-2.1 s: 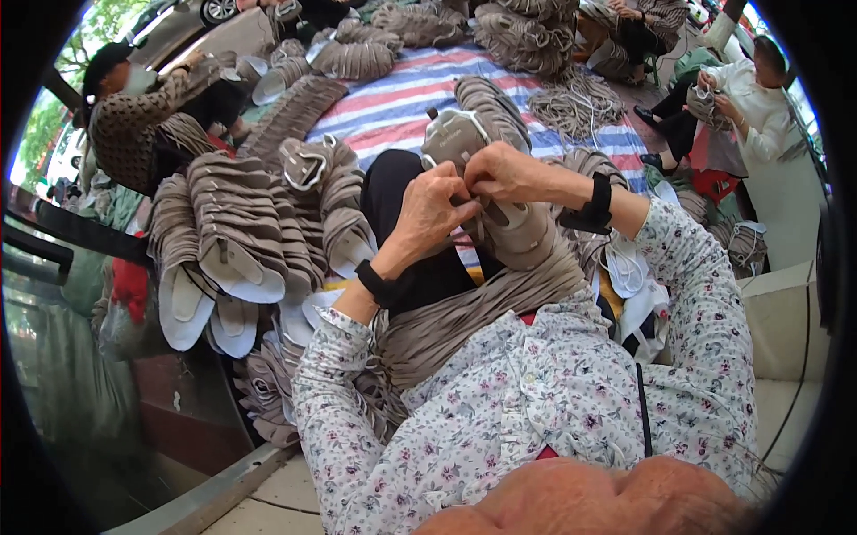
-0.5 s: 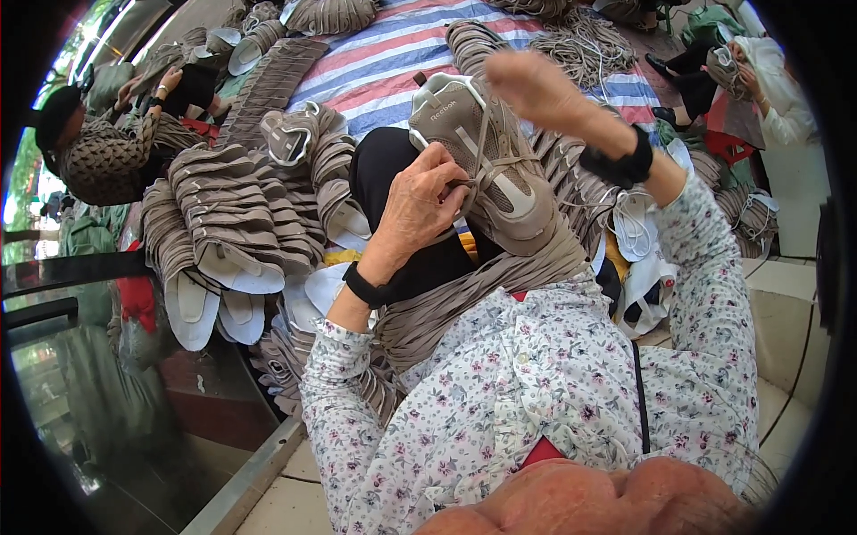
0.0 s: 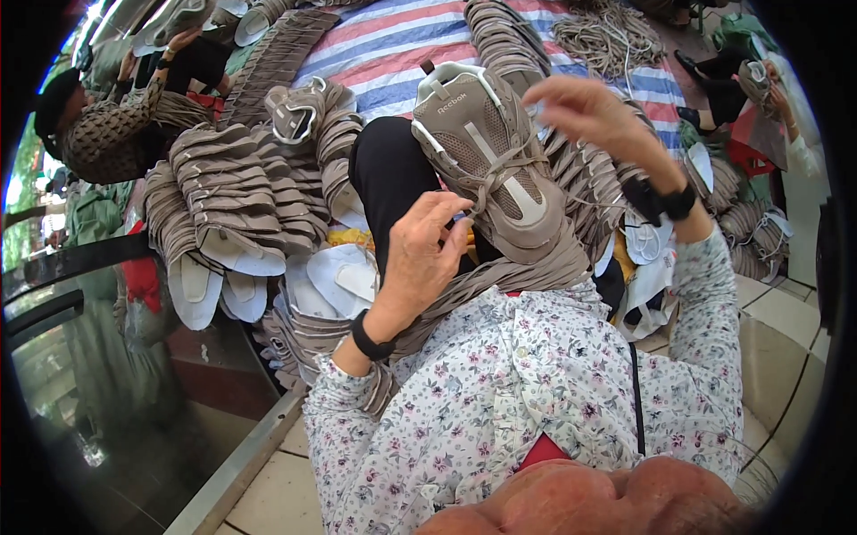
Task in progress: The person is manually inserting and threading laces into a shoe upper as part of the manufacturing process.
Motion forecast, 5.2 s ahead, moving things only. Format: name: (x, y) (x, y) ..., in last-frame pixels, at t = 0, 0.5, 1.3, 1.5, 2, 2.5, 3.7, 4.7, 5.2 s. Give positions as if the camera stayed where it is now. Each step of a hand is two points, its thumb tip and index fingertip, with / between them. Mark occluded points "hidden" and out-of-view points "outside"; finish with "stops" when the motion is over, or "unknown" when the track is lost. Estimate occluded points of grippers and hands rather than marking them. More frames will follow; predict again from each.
taupe Reebok shoe upper: (487, 160) (497, 164) (509, 172) (496, 178) (490, 185) (490, 186) (449, 180) (467, 182) (467, 181)
flat taupe shoelace: (493, 174) (505, 174) (516, 184) (503, 190) (505, 200) (503, 195) (463, 187) (490, 188) (487, 187)
left hand: (466, 222)/(469, 203) (474, 227)/(478, 233) (483, 224)/(488, 192) (475, 211)/(482, 188) (468, 220)/(474, 202) (481, 202)/(489, 182) (244, 281)/(244, 277) (472, 178)/(478, 161) (473, 175)/(483, 165)
right hand: (551, 108)/(539, 96) (569, 91)/(569, 88) (662, 33)/(664, 38) (652, 46)/(652, 46) (553, 195)/(551, 191) (602, 216)/(600, 223) (741, 275)/(740, 272) (519, 186)/(514, 190) (505, 190)/(505, 195)

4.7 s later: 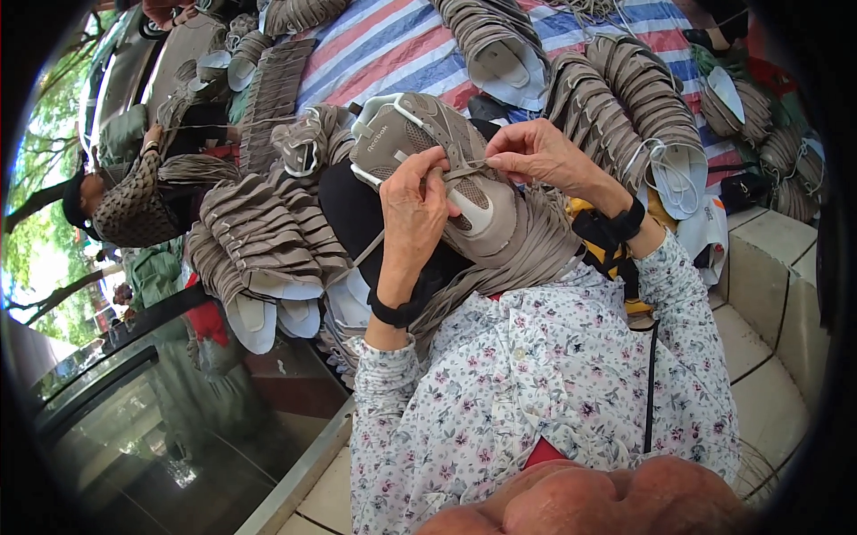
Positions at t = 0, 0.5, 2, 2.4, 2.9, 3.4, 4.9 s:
taupe Reebok shoe upper: (434, 174) (432, 173) (476, 144) (483, 139) (469, 144) (461, 156) (449, 162)
flat taupe shoelace: (461, 171) (456, 171) (441, 186) (449, 177) (433, 185) (481, 145) (465, 173)
left hand: (437, 168)/(441, 148) (436, 165)/(445, 151) (465, 118)/(472, 113) (474, 114)/(480, 110) (465, 115)/(467, 115) (456, 133)/(464, 120) (261, 336)/(255, 326)
right hand: (491, 159)/(490, 164) (474, 168)/(480, 173) (506, 121)/(516, 126) (519, 122)/(526, 120) (432, 87)/(437, 80) (508, 140)/(509, 132) (491, 142)/(514, 158)

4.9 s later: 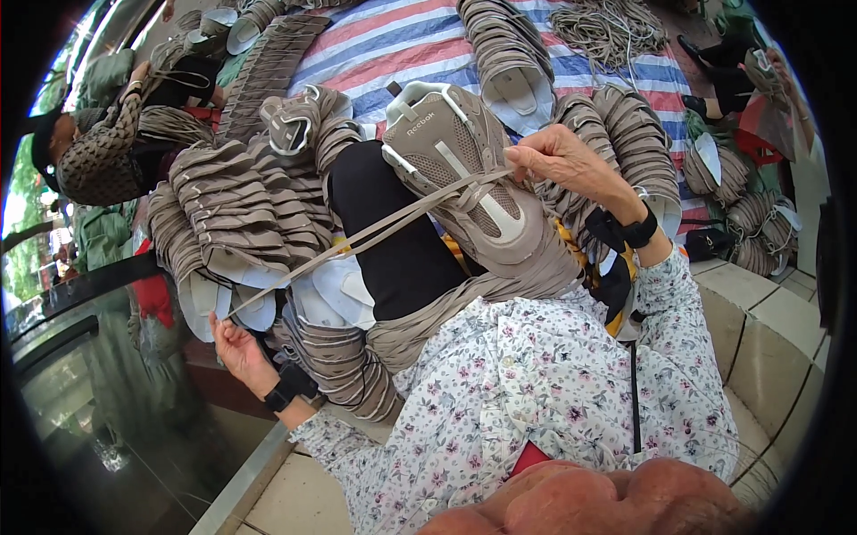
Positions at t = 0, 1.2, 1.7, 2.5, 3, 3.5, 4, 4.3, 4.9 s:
flat taupe shoelace: (469, 185) (457, 188) (464, 182) (412, 200) (465, 176) (475, 163) (473, 163) (472, 166) (463, 172)
left hand: (217, 323)/(211, 311) (166, 423)/(162, 417) (276, 238)/(276, 223) (380, 212)/(373, 226) (224, 326)/(228, 325) (233, 400)/(234, 398) (221, 414)/(218, 405) (201, 410)/(199, 402) (400, 187)/(407, 183)
right hand: (509, 162)/(524, 180) (503, 165)/(499, 169) (504, 174)/(499, 174) (451, 206)/(451, 204) (589, 70)/(588, 80) (649, 95)/(659, 109) (706, 142)/(705, 145) (732, 167)/(730, 164) (496, 148)/(490, 156)

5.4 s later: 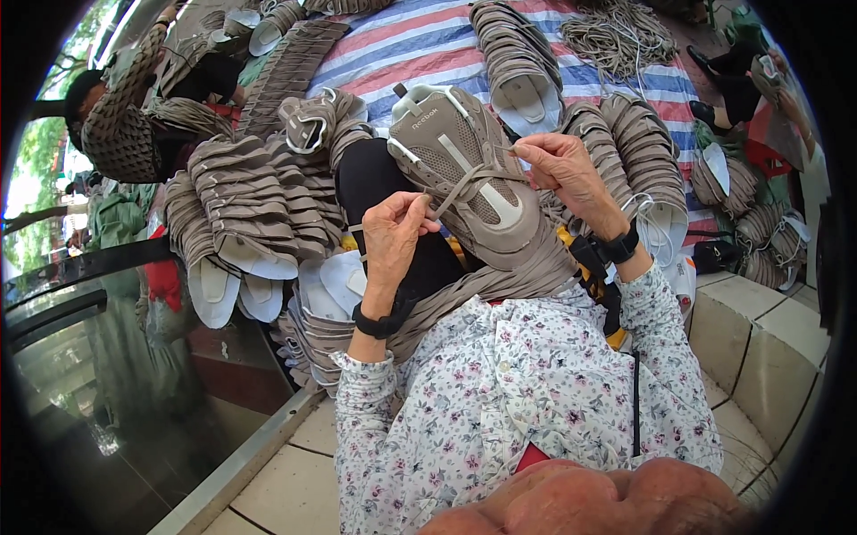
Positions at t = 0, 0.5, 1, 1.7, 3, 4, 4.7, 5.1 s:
flat taupe shoelace: (477, 174) (477, 175) (473, 178) (448, 210) (451, 208) (470, 184) (489, 183) (487, 187)
right hand: (526, 146)/(513, 150) (509, 148)/(511, 152) (499, 150)/(500, 146) (440, 186)/(438, 188) (453, 196)/(443, 190) (494, 94)/(497, 92) (512, 158)/(510, 155) (493, 166)/(495, 169)

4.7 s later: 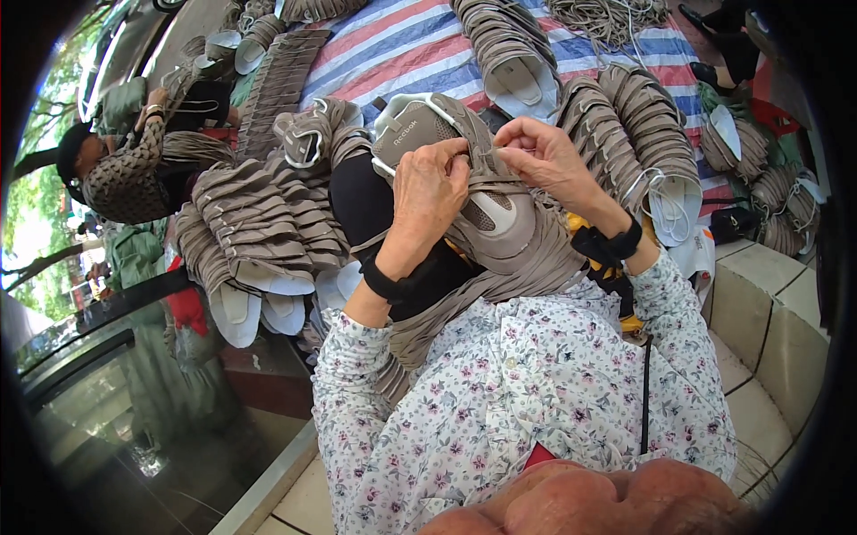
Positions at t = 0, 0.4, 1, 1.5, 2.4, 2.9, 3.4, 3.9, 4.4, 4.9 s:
taupe Reebok shoe upper: (453, 179) (449, 180) (447, 179) (449, 177) (458, 178) (463, 174) stops
left hand: (460, 157)/(462, 147) (461, 157)/(462, 151) (448, 167)/(449, 163) (428, 163)/(433, 161) (250, 298)/(249, 296) (254, 301)/(252, 298) (241, 325)/(239, 323) (222, 349)/(222, 346) (204, 385)/(206, 385) (400, 241)/(403, 224)
right hand: (501, 153)/(500, 150) (484, 163)/(487, 165) (498, 147)/(495, 145) (508, 113)/(504, 111) (507, 187)/(508, 178) (509, 144)/(517, 141) (513, 154)/(515, 152) (512, 174)/(516, 158) (502, 158)/(499, 150) (488, 152)/(490, 148)

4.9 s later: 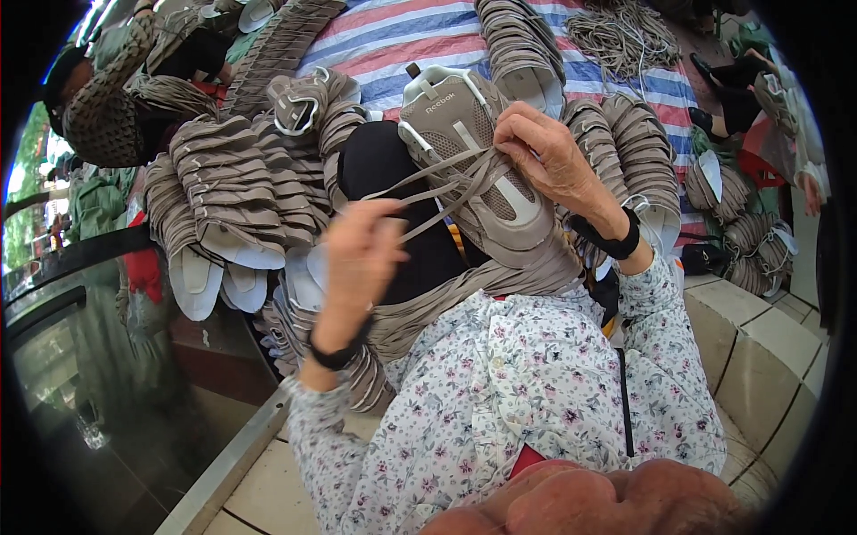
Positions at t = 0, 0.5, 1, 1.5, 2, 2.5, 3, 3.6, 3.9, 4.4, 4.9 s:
taupe Reebok shoe upper: (477, 163) (472, 164) (464, 166) (462, 168) (463, 167) (462, 170) stops
flat taupe shoelace: (477, 169) (472, 167) (470, 169) (467, 176) (470, 172) (470, 173) (460, 175) (465, 175) (469, 171) (468, 180) (477, 188)
left hand: (392, 224)/(397, 206) (413, 224)/(412, 201) (382, 194)/(381, 194) (431, 208)/(433, 194) (455, 204)/(452, 188) (453, 182)/(448, 183) (430, 184)/(431, 194) (452, 194)/(446, 184) (456, 184)/(453, 169) (455, 176)/(447, 185) (456, 186)/(451, 191)
right hand: (502, 146)/(506, 143) (492, 141)/(490, 143) (627, 48)/(623, 46) (711, 31)/(708, 30) (496, 170)/(485, 154) (485, 149)/(487, 140) (474, 153)/(479, 146) (479, 152)/(485, 147) (485, 161)/(479, 160) (496, 190)/(493, 178) (505, 196)/(505, 190)

